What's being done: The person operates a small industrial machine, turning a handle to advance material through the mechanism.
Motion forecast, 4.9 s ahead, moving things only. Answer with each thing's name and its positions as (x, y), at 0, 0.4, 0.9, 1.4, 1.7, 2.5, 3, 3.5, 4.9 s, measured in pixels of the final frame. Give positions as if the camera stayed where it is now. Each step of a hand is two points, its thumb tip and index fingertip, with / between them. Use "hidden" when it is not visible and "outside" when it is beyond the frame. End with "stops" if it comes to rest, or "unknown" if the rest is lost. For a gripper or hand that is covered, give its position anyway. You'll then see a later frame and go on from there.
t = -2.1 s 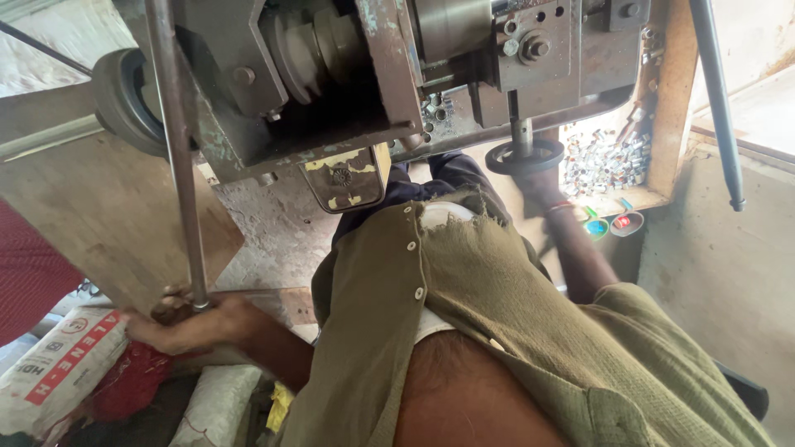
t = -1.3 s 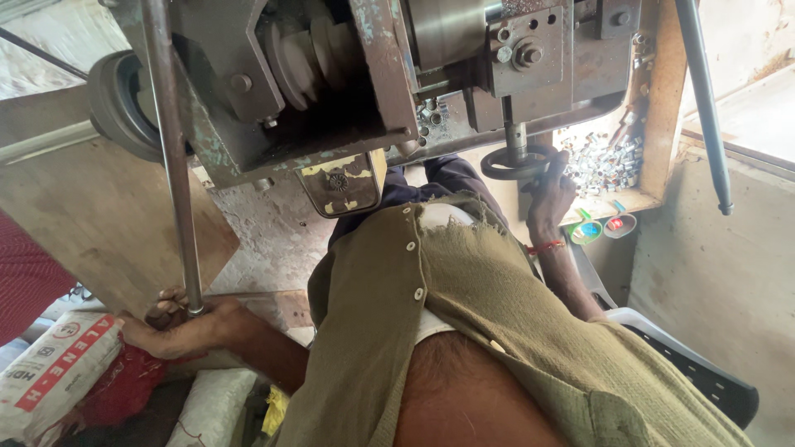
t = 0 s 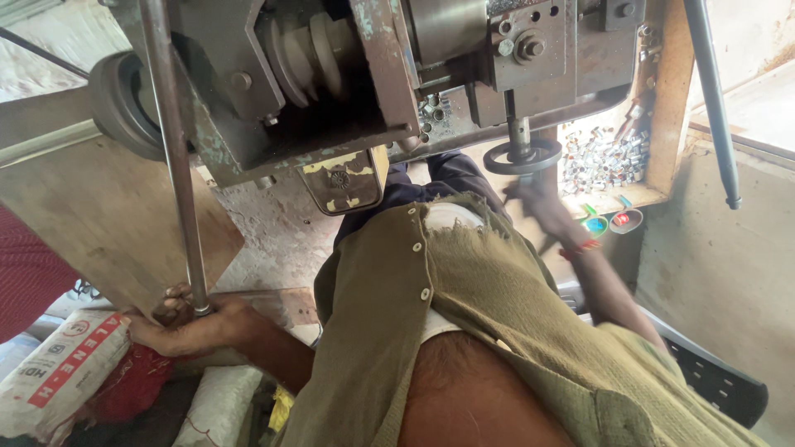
left hand: (164, 303)/(125, 311) (177, 291)/(130, 316) (127, 331)/(124, 303) (160, 312)/(129, 313) (137, 332)/(126, 302) (188, 298)/(145, 323) (127, 330)/(127, 302) (126, 327)/(133, 301) (181, 314)/(141, 315)
right hand: (520, 179)/(511, 184) (503, 162)/(501, 157) (495, 169)/(492, 171) (580, 149)/(542, 181) (577, 148)/(544, 181) (495, 171)/(493, 165) (531, 165)/(519, 159) (573, 148)/(537, 166) (512, 162)/(510, 159)

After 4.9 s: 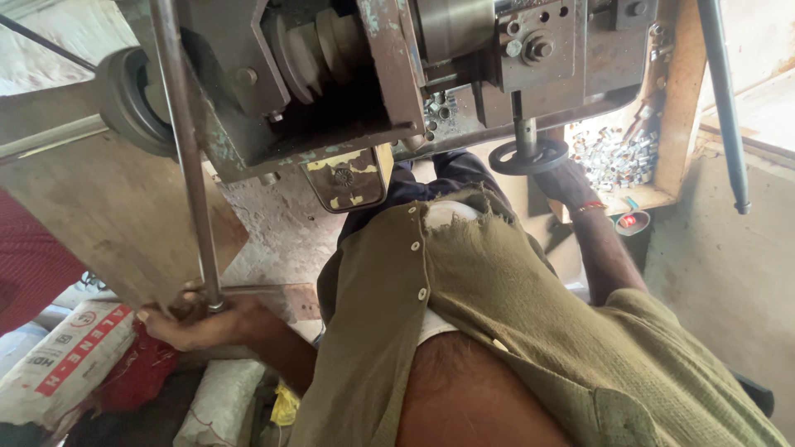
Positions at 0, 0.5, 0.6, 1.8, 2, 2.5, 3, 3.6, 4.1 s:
left hand: (185, 313)/(146, 313) (140, 328)/(138, 305) (141, 328)/(139, 305) (142, 324)/(137, 304) (146, 331)/(135, 302) (137, 329)/(136, 301) (129, 325)/(142, 304) (132, 322)/(144, 300) (143, 330)/(135, 303)
right hand: (515, 161)/(513, 158) (511, 168)/(509, 155) (499, 174)/(496, 166) (529, 165)/(525, 171) (509, 184)/(510, 172) (500, 173)/(499, 161) (545, 157)/(527, 165) (587, 147)/(552, 182) (527, 169)/(522, 169)

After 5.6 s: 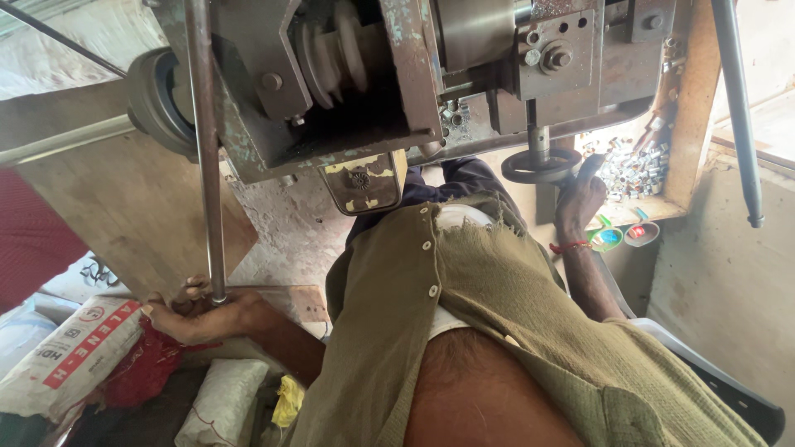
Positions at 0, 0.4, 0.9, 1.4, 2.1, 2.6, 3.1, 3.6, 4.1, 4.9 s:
left hand: (191, 296)/(157, 305) (159, 315)/(158, 290) (194, 295)/(159, 304) (187, 302)/(157, 304) (176, 310)/(154, 299) (164, 315)/(161, 290) (201, 290)/(165, 298) (196, 294)/(163, 297) (153, 315)/(161, 292) (179, 311)/(158, 297)
right hand: (602, 156)/(564, 188) (585, 162)/(556, 187) (547, 188)/(538, 188) (507, 176)/(510, 170) (587, 157)/(552, 175) (605, 152)/(567, 185) (539, 175)/(538, 177) (528, 163)/(527, 163) (534, 175)/(526, 168) (605, 154)/(567, 185)

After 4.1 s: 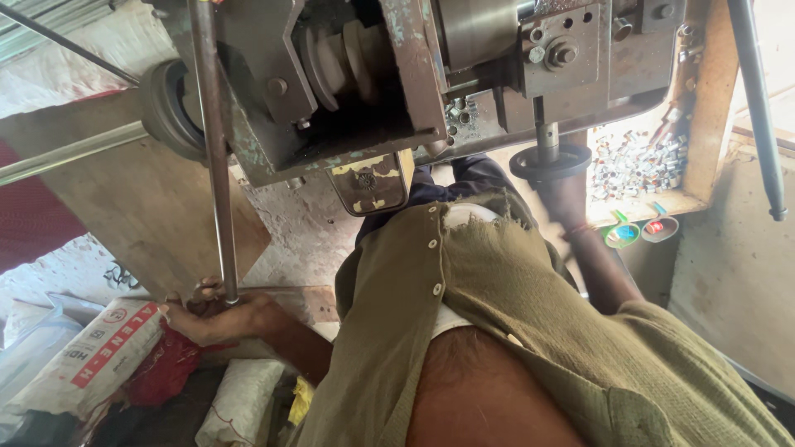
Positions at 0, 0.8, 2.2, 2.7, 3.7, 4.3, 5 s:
left hand: (166, 315)/(174, 292) (191, 311)/(171, 298) (197, 305)/(172, 299) (175, 318)/(179, 289) (209, 287)/(175, 293) (170, 320)/(175, 295) (177, 326)/(173, 296)
right hand: (542, 173)/(535, 166) (616, 150)/(578, 183) (569, 173)/(556, 174) (608, 155)/(571, 164) (567, 180)/(558, 183) (518, 169)/(528, 160) (599, 159)/(563, 178)

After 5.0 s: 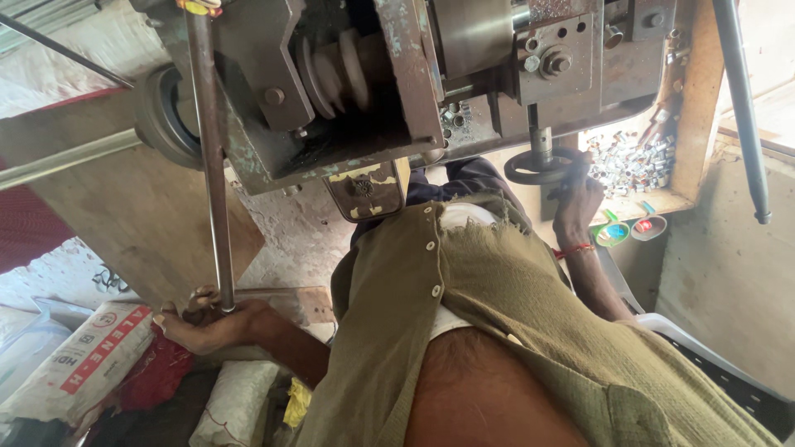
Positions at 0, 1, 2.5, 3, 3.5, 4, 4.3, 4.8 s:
left hand: (170, 331)/(165, 301) (199, 302)/(168, 314) (174, 316)/(167, 299) (172, 317)/(167, 298) (201, 296)/(164, 315) (162, 325)/(167, 295) (178, 312)/(161, 303) (160, 321)/(170, 294)
right hand: (589, 160)/(555, 178) (523, 168)/(524, 173) (604, 152)/(564, 182) (571, 159)/(553, 187) (536, 187)/(526, 189) (513, 180)/(518, 170) (518, 170)/(519, 163) (606, 152)/(567, 185)

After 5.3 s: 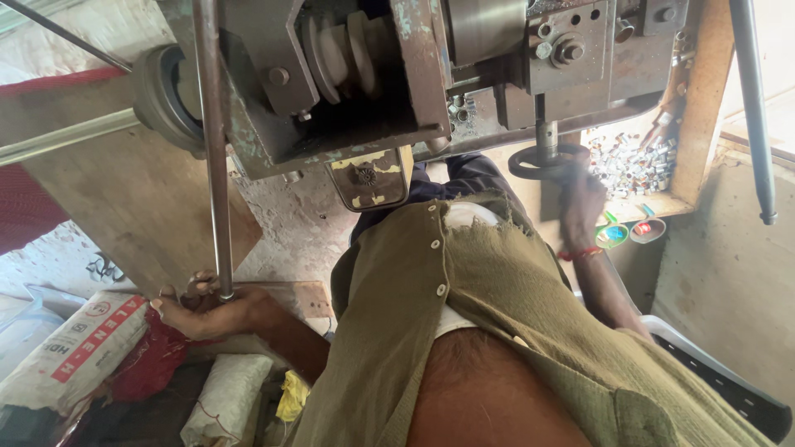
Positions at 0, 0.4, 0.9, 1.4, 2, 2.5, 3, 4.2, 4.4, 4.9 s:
left hand: (165, 310)/(163, 287) (198, 285)/(165, 297) (181, 298)/(158, 294) (190, 294)/(158, 302) (163, 317)/(167, 285) (196, 288)/(161, 303) (173, 307)/(163, 293) (158, 317)/(167, 288) (170, 316)/(163, 291) (195, 288)/(158, 300)
right hand: (574, 158)/(548, 173) (557, 184)/(549, 183) (517, 175)/(519, 176) (553, 168)/(542, 170) (608, 153)/(573, 182) (563, 168)/(550, 180) (523, 167)/(522, 164) (611, 152)/(574, 181) (583, 159)/(565, 175) (553, 185)/(541, 185)

